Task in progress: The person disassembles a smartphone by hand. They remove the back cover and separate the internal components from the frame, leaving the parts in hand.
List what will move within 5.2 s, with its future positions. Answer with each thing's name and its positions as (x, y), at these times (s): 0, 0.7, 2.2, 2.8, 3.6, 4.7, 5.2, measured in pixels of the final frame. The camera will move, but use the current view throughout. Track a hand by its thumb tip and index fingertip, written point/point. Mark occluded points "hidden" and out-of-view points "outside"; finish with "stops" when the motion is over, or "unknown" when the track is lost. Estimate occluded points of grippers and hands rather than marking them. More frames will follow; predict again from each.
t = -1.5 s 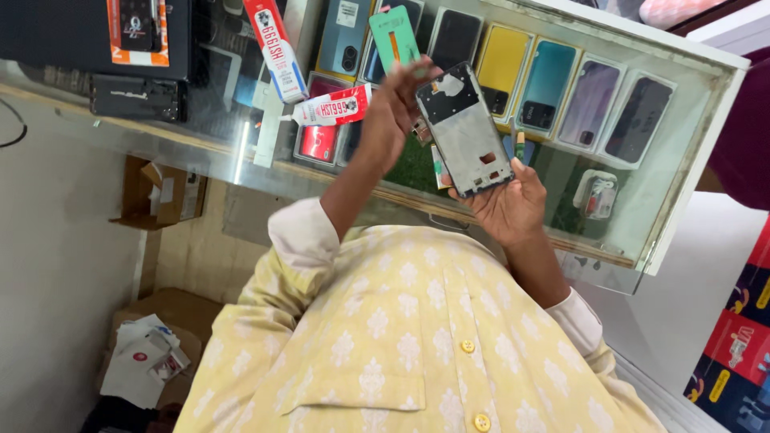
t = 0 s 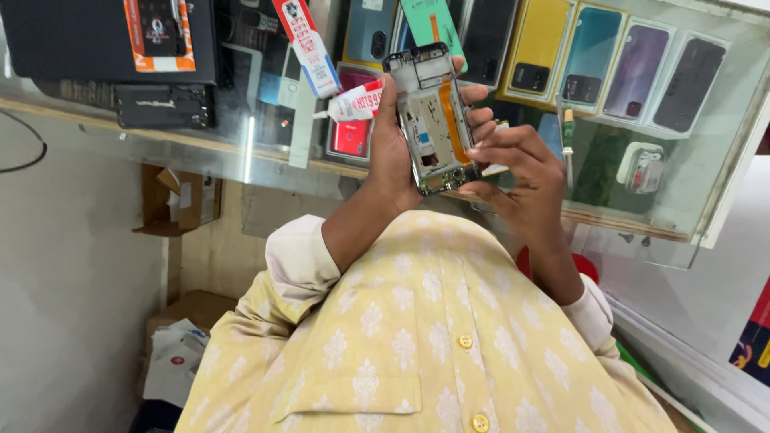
opened smartphone frame with orange flex cable: (434, 119) (407, 125) (426, 109) (447, 114) (440, 135) (439, 149) (426, 150)
left hand: (381, 76)/(458, 61) (359, 72)/(431, 72) (385, 105)/(447, 77) (450, 181)/(453, 154) (449, 200)/(452, 176) (447, 206)/(449, 189) (446, 190)/(447, 178)
right hand: (460, 186)/(474, 150) (453, 165)/(455, 156) (470, 177)/(471, 182) (471, 174)/(467, 171) (473, 200)/(464, 191) (470, 201)/(472, 197) (464, 197)/(470, 174)

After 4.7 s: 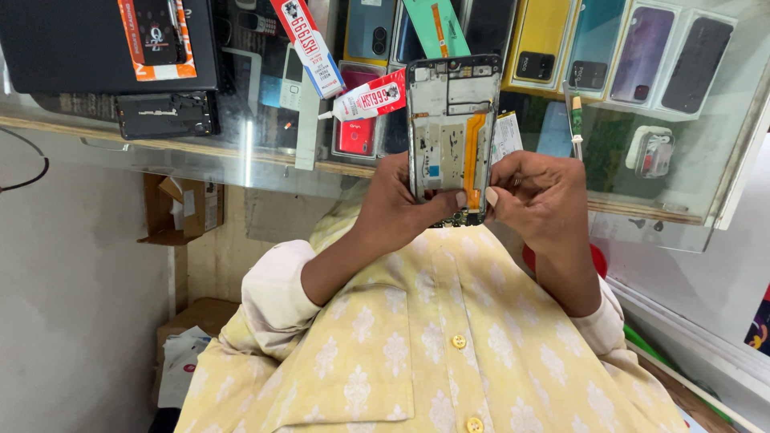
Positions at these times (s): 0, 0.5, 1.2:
opened smartphone frame with orange flex cable: (452, 140) (439, 141) (453, 156)
left hand: (463, 197)/(465, 180) (462, 181)/(462, 169) (467, 196)/(472, 178)
right hand: (487, 191)/(488, 188) (481, 188)/(485, 164) (490, 166)/(490, 155)

